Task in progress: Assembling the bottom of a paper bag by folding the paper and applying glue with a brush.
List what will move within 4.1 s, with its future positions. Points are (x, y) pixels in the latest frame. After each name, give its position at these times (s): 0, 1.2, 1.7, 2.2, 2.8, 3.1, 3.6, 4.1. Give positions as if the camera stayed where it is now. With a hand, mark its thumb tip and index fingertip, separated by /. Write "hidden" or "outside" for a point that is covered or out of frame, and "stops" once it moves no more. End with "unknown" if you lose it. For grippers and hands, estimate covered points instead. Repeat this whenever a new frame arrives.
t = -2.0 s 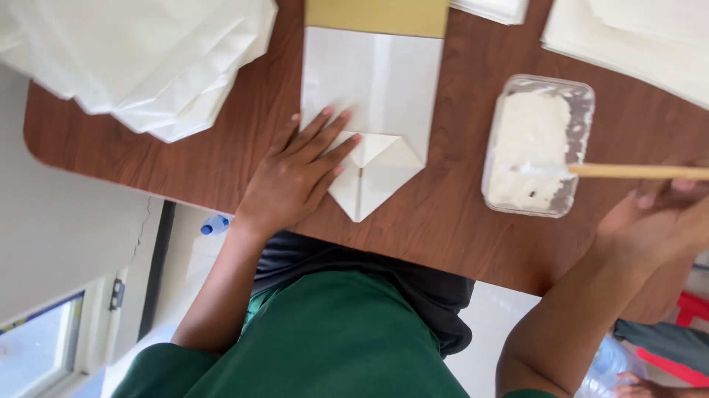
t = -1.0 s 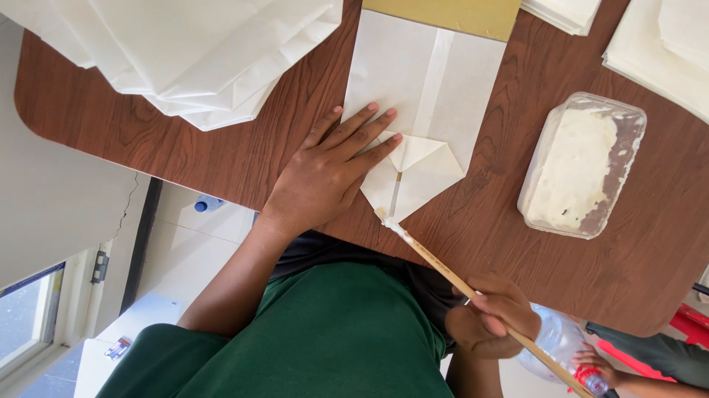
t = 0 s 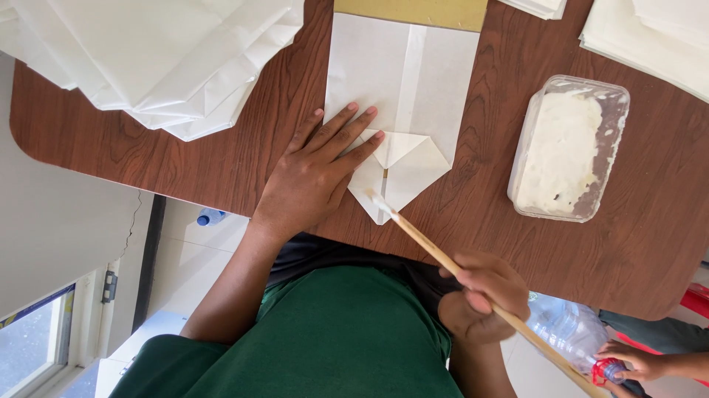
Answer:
wooden glue brush: (493, 304) (505, 297) (504, 286) (522, 286) (524, 296) (510, 306) (544, 253) (525, 299)
right hand: (484, 296)/(462, 277) (497, 293)/(478, 273) (462, 270)/(448, 245) (485, 269)/(468, 253) (536, 313)/(518, 286) (491, 295)/(479, 277) (542, 240)/(515, 240) (509, 292)/(486, 271)

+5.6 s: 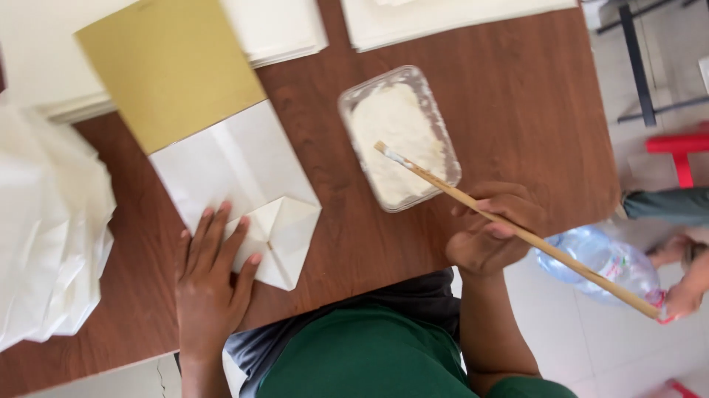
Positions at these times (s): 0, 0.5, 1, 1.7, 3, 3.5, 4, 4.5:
wooden glue brush: (510, 227) (528, 229) (545, 209) (399, 296) (397, 290) (407, 298) (410, 283) (402, 286)
left hand: (255, 254)/(246, 221) (259, 251)/(248, 223) (255, 251)/(246, 222) (240, 251)/(230, 225) (240, 251)/(232, 223) (240, 251)/(232, 223) (242, 252)/(232, 224) (228, 250)/(232, 223)
right hand: (503, 223)/(487, 204) (518, 219)/(497, 204) (575, 222)/(553, 203) (420, 321)/(416, 290) (385, 292)/(383, 274) (405, 307)/(393, 288) (395, 283)/(390, 268) (384, 290)/(373, 282)

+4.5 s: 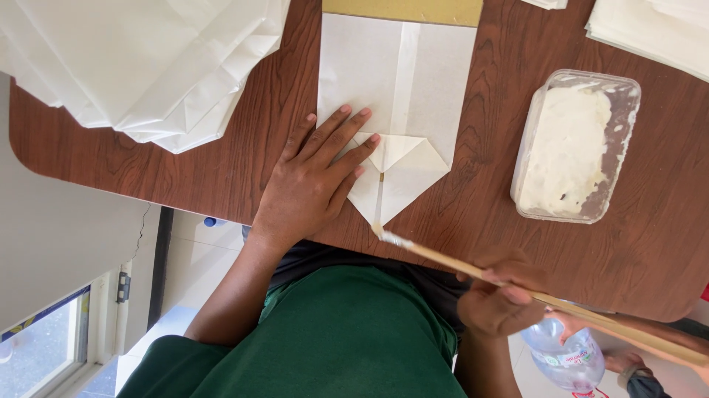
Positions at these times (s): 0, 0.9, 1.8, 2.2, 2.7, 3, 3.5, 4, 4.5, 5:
wooden glue brush: (543, 298) (542, 296) (545, 297) (538, 292) (526, 291) (544, 295) (609, 258) (594, 211) (581, 204) (581, 204)
left hand: (358, 163)/(377, 139) (336, 161)/(375, 138) (325, 163)/(375, 138) (325, 163)/(375, 138) (328, 163)/(375, 139) (323, 164)/(372, 140) (367, 173)/(381, 141) (378, 180)/(386, 150) (372, 172)/(384, 143) (374, 190)/(389, 157)
right hand: (524, 293)/(496, 275) (543, 295)/(526, 276) (543, 297)/(513, 276) (518, 287)/(489, 266) (511, 285)/(494, 264) (542, 292)/(528, 268) (621, 255)/(608, 254) (652, 204)/outside (618, 200)/(707, 238) (407, 235)/(387, 237)

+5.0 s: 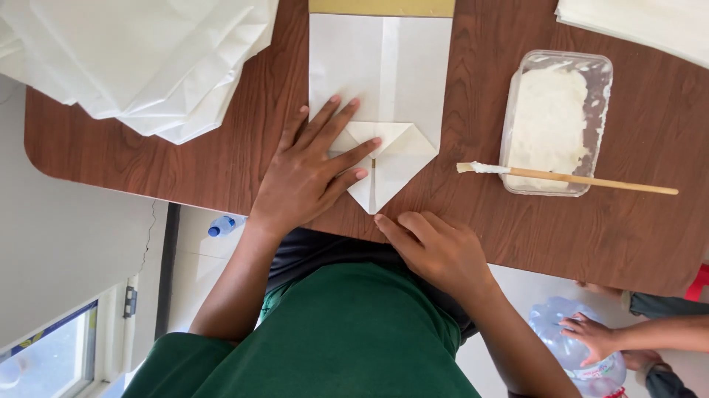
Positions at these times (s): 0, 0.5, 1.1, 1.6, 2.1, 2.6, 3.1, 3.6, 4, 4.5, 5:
left hand: (368, 171)/(381, 141) (356, 172)/(377, 142) (362, 181)/(362, 155) (362, 177)/(358, 167) (364, 168)/(359, 164) (361, 156)/(364, 149) (363, 165)/(373, 155) (355, 170)/(377, 159) (354, 170)/(377, 156) (352, 169)/(375, 158) (337, 171)/(371, 161)
right hand: (403, 217)/(384, 219) (381, 211)/(383, 210) (388, 179)/(395, 165) (402, 175)/(405, 177) (400, 174)/(405, 177) (396, 173)/(403, 173) (396, 170)/(402, 173) (394, 170)/(393, 169) (395, 214)/(394, 187) (387, 216)/(396, 178) (334, 225)/(364, 162)

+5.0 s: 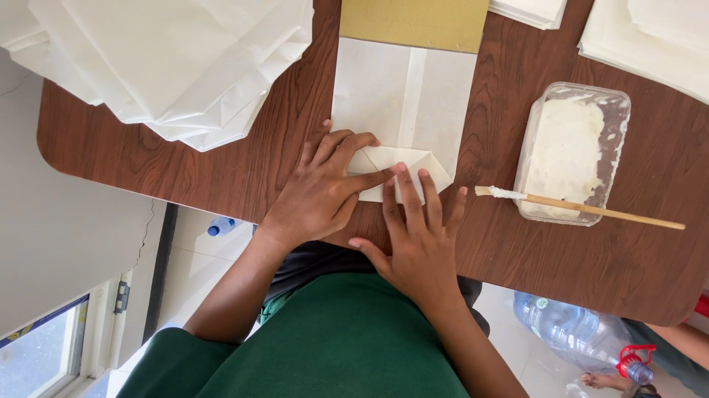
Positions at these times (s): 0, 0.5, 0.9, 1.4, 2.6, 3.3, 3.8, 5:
white paper bag: (402, 122) (402, 122) (402, 122) (402, 122) (402, 122) (394, 142) (434, 214) (341, 65)
yellow cardboard template: (411, 25) (411, 25) (411, 25) (411, 25) (411, 25) (413, 17) (221, 51) outside
left hand: (354, 186)/(389, 179) (353, 186)/(388, 177) (355, 185)/(392, 169) (374, 184)/(391, 154) (375, 232)/(380, 204) (363, 232)/(372, 217) (220, 259)/(246, 188) outside
right hand: (347, 239)/(382, 179) (348, 240)/(362, 192) (356, 236)/(376, 185) (382, 220)/(396, 181) (411, 222)/(455, 195) (406, 231)/(444, 212) (556, 285)/(583, 252) (420, 185)/(413, 209)

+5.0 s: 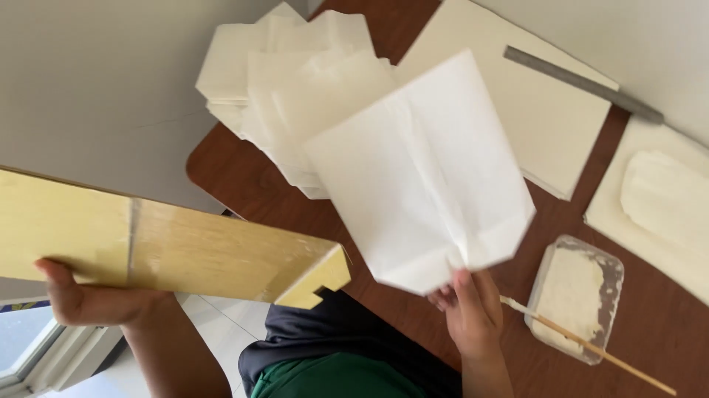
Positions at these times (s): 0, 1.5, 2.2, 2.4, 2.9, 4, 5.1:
white paper bag: (423, 177) (330, 117) stops
yellow cardboard template: (127, 241) (627, 280) (522, 278) (559, 285) (578, 290) (618, 290) (653, 298)
white paper sheet: (526, 105) (526, 105) (502, 87) (508, 95) (515, 96) (674, 121) (338, 266)
left hand: (41, 262)/(31, 200) (516, 86)/(510, 64) (471, 83)/(451, 75) (513, 68)/(475, 62) (529, 135)/(513, 63) (655, 53)/outside (326, 338)/(304, 331)
right hand: (463, 270)/(451, 289) outside/(624, 378) (557, 394)/(551, 371) outside/(578, 374) outside/(596, 373) outside/(616, 373) outside/(633, 383)

